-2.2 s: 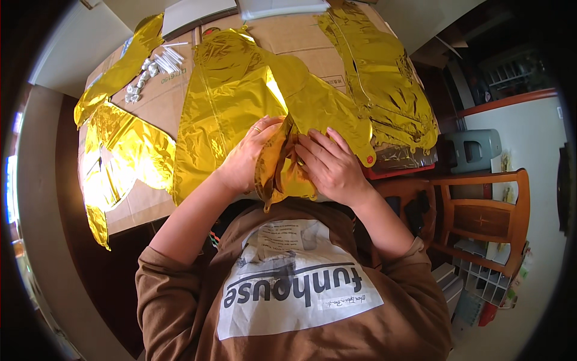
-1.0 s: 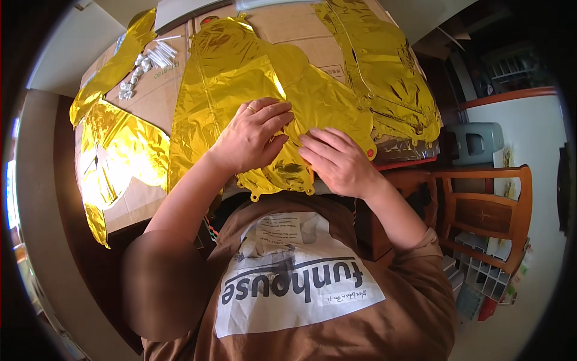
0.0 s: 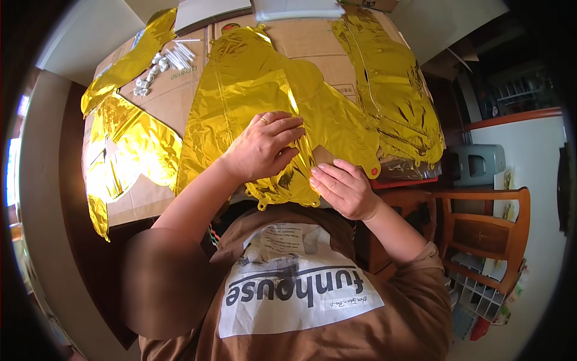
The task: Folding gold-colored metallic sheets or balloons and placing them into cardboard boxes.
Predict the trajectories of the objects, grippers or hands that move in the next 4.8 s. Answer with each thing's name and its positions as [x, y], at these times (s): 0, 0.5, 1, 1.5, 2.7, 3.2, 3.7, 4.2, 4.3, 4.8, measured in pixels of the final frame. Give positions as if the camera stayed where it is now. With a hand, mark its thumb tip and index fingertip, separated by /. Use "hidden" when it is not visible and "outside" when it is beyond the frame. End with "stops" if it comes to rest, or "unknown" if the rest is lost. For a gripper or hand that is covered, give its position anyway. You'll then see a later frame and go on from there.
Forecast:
gold foil letter balloon: [266, 108] [258, 105] [255, 98] [249, 97] [264, 115] [272, 109] [267, 113] [257, 114] [256, 117] [255, 118]
left hand: [292, 151]/[303, 131] [292, 150]/[302, 130] [295, 153]/[303, 133] [294, 153]/[303, 132] [273, 83]/[282, 67] [276, 81]/[281, 68] [274, 77]/[279, 64] [235, 122]/[237, 103] [227, 137]/[225, 115] [217, 149]/[218, 122]
right hand: [323, 190]/[316, 180] [332, 114]/[335, 96] [311, 79]/[318, 67] [286, 82]/[277, 64] [288, 102]/[277, 82] [305, 111]/[292, 102] [305, 110]/[292, 103] [305, 107]/[296, 100] [303, 110]/[296, 101] [306, 122]/[301, 106]

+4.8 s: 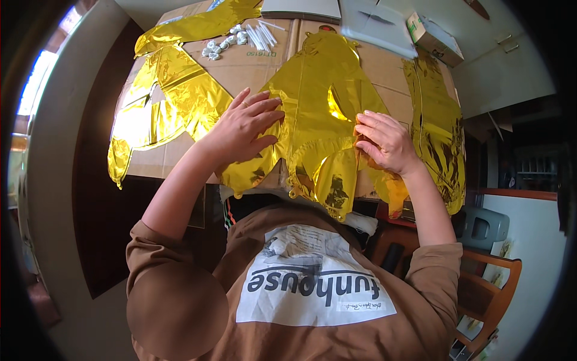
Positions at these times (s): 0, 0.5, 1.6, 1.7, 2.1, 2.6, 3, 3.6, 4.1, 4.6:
gold foil letter balloon: [317, 123] [321, 121] [325, 118] [327, 119] [334, 116] [342, 123] [342, 124] [331, 116] stops
left hand: [271, 138]/[281, 113] [268, 131]/[280, 110] [293, 122]/[303, 103] [312, 123]/[322, 104] [325, 123]/[330, 98] [343, 157]/[347, 107] [339, 145]/[339, 101] [317, 119]/[301, 83] stops

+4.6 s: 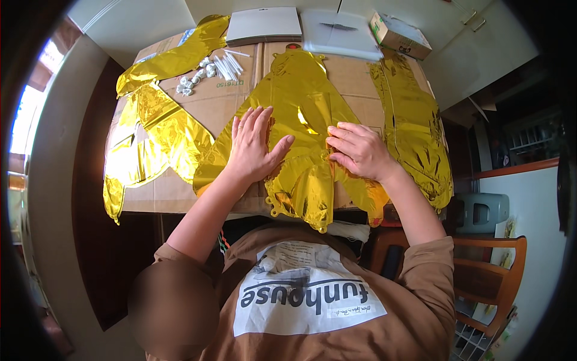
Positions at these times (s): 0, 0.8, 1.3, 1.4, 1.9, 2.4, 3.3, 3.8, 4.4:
gold foil letter balloon: [301, 134] [311, 145] [317, 143] [308, 147] [315, 147] [304, 144] [301, 139] stops
left hand: [288, 139]/[267, 108] [318, 172]/[327, 124] [311, 175]/[315, 131] [314, 176]/[316, 132] [311, 172]/[315, 130] [292, 167]/[303, 127] [294, 139]/[305, 108] [320, 111]/[326, 94] [322, 111]/[327, 91]
right hand: [333, 156]/[331, 140] [333, 156]/[330, 140] [374, 160]/[385, 145] [381, 178]/[396, 166] [375, 185]/[384, 187] [342, 154]/[343, 136] [320, 158]/[325, 130] [319, 158]/[324, 132] [332, 198]/[329, 173]

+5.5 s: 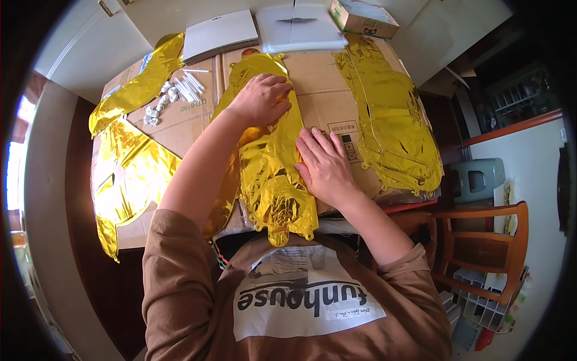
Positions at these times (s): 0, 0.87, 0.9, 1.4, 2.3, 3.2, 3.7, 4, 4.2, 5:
gold foil letter balloon: [272, 146] [273, 146] [273, 147] [272, 148] [270, 150] [255, 154] [259, 157] [262, 149] [262, 147] [266, 146]
left hand: [287, 104]/[289, 84] [294, 106]/[295, 86] [294, 108]/[295, 87] [295, 111]/[295, 91] [297, 110]/[298, 87] [200, 223]/[213, 234] [252, 231]/[249, 228] [217, 172]/[216, 158] [233, 165]/[224, 138] [252, 159]/[242, 124]
right hand: [297, 165]/[300, 140] [299, 165]/[299, 140] [299, 165]/[300, 140] [304, 176]/[302, 151] [288, 162]/[286, 143] [283, 156]/[278, 140] stops

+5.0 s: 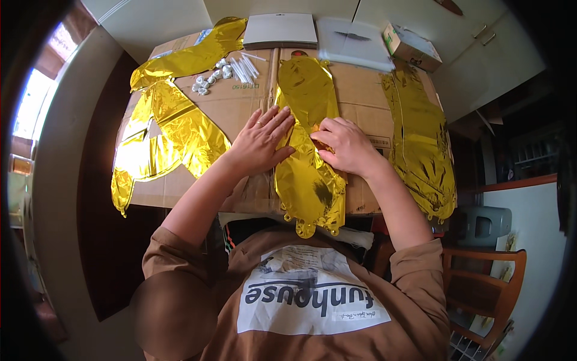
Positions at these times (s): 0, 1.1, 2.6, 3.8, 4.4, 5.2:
left hand: [290, 150]/[288, 115] [293, 153]/[293, 115] [284, 131]/[289, 103] [282, 119]/[288, 90] [284, 118]/[287, 89] [306, 143]/[291, 105]
right hand: [322, 150]/[316, 136] [293, 184]/[291, 169] [330, 168]/[332, 148] [284, 181]/[279, 161] [287, 206]/[279, 183] [289, 208]/[281, 187]

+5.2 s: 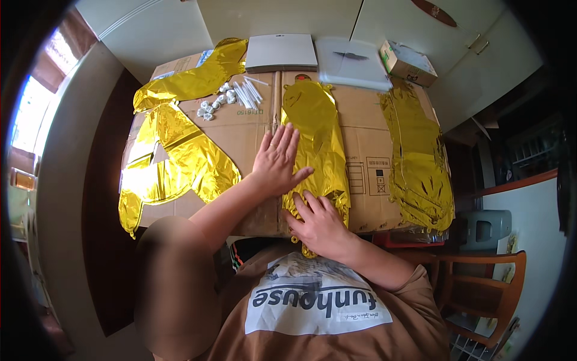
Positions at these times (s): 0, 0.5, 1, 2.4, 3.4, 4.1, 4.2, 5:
gold foil letter balloon: [316, 161] [316, 159] [319, 161] [314, 191] [314, 191] [317, 208] [318, 210] [325, 248]
FALL printed packaging card: [281, 51] [281, 51] [281, 51] [326, 95] [312, 158] [316, 160] [317, 162] [326, 204]
left hand: [309, 167]/[294, 130] [306, 146]/[286, 112] [309, 146]/[289, 110] [292, 116]/[281, 98] [294, 172]/[292, 148] [296, 183]/[301, 164] [296, 186]/[301, 166] [305, 228]/[311, 207]
right hand: [296, 230]/[288, 210] [295, 230]/[286, 212] [296, 66]/[299, 56] [340, 126]/[342, 117] [353, 166]/[358, 155] [337, 232]/[329, 236] [336, 235]/[327, 237] [351, 229]/[339, 227]

